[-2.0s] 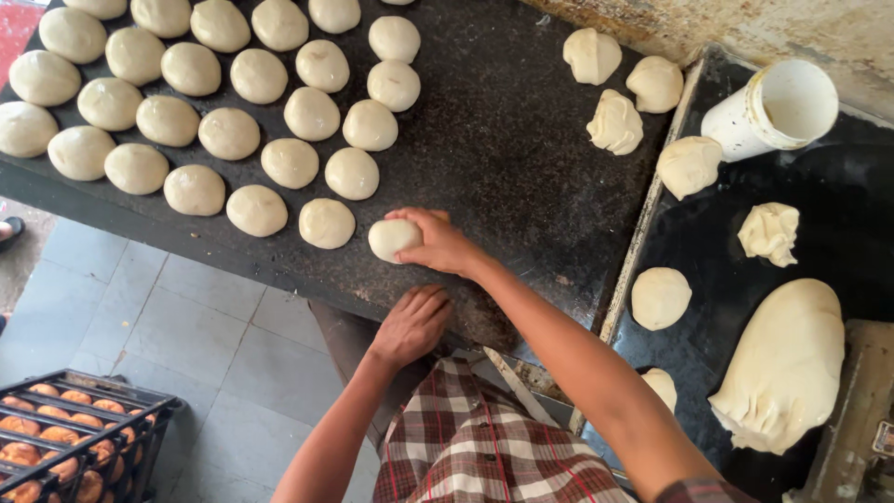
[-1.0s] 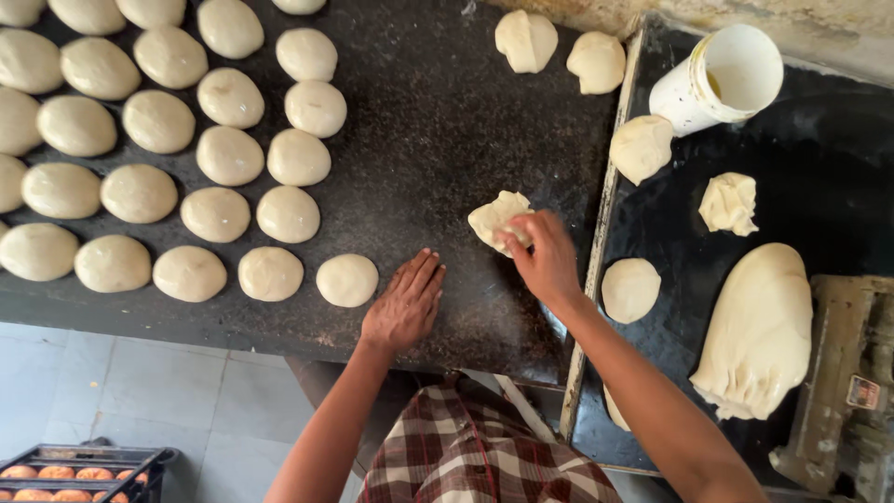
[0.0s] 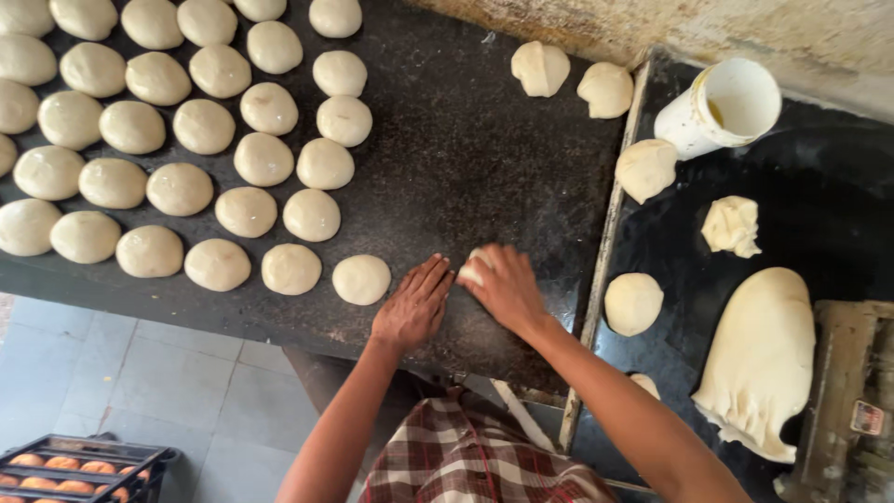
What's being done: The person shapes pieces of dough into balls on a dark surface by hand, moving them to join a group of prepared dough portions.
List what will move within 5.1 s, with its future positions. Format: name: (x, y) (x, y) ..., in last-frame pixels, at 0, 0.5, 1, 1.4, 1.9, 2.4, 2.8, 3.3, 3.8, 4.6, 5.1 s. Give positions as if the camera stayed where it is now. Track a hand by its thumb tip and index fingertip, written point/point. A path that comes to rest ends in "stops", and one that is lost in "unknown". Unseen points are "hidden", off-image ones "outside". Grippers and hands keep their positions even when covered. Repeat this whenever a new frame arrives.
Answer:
pale dough portion: (479, 265) (487, 243) (490, 245) (479, 237) (496, 268) (445, 204) (459, 237) (384, 227) (391, 234) stops
pale dough portion: (539, 67) (539, 67) (539, 67) (539, 67) (539, 67) (539, 67) (539, 67) (539, 67) (511, 111) (498, 248) (477, 282)
right hand: (465, 267)/(474, 245) (476, 252)/(491, 238) (480, 239)/(492, 219) (475, 245)/(493, 214) (482, 267)/(490, 252) (422, 213)/(433, 194) (445, 250)/(459, 215) (403, 215)/(396, 180) (516, 142)/(514, 124) (498, 260)/(503, 249) (464, 276)/(477, 251)

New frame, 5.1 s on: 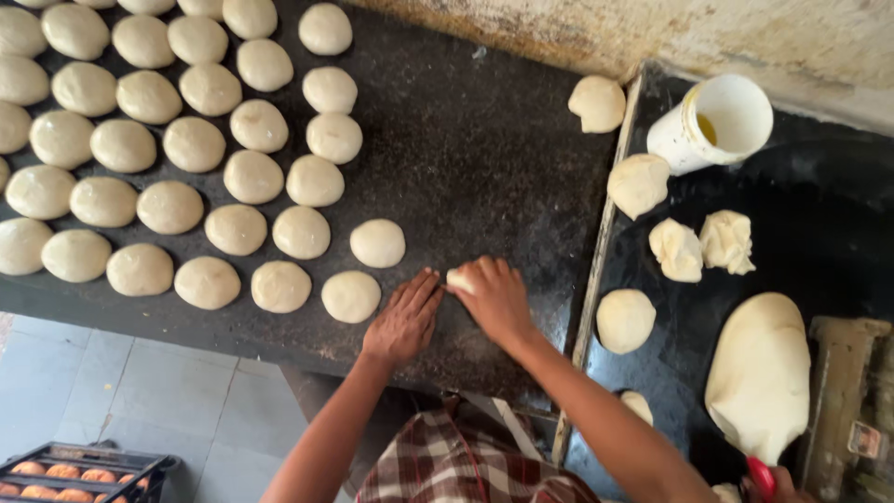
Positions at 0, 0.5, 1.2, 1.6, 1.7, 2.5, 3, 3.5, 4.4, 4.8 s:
pale dough portion: (462, 281) (473, 218) (498, 245) (479, 209) (485, 256) (494, 226) (394, 165) stops
pale dough portion: (638, 183) (638, 183) (638, 183) (638, 183) (638, 183) (638, 183) (638, 183) (623, 155) (498, 279) (472, 273)
right hand: (450, 274)/(464, 249) (464, 214)/(477, 188) (463, 283)/(485, 263) (461, 222)/(472, 206) (463, 245)/(483, 226) (480, 240)/(500, 206) (442, 159)/(460, 124) (605, 187)/(619, 173) (479, 295)/(496, 290) (461, 285)/(479, 266)

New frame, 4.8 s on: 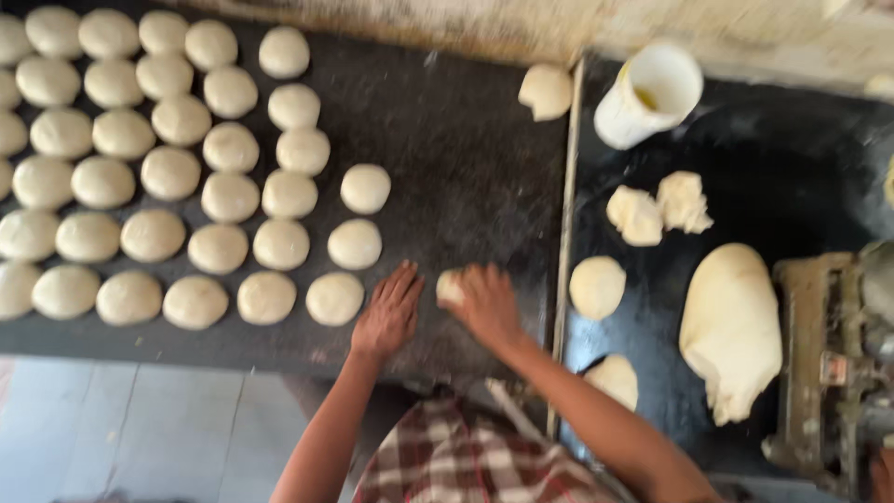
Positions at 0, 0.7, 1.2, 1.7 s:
pale dough portion: (453, 288) (476, 232) (499, 285) (440, 266)
right hand: (443, 300)/(458, 281) (472, 209)/(482, 199) (492, 285)/(508, 259) (426, 263)/(435, 243)

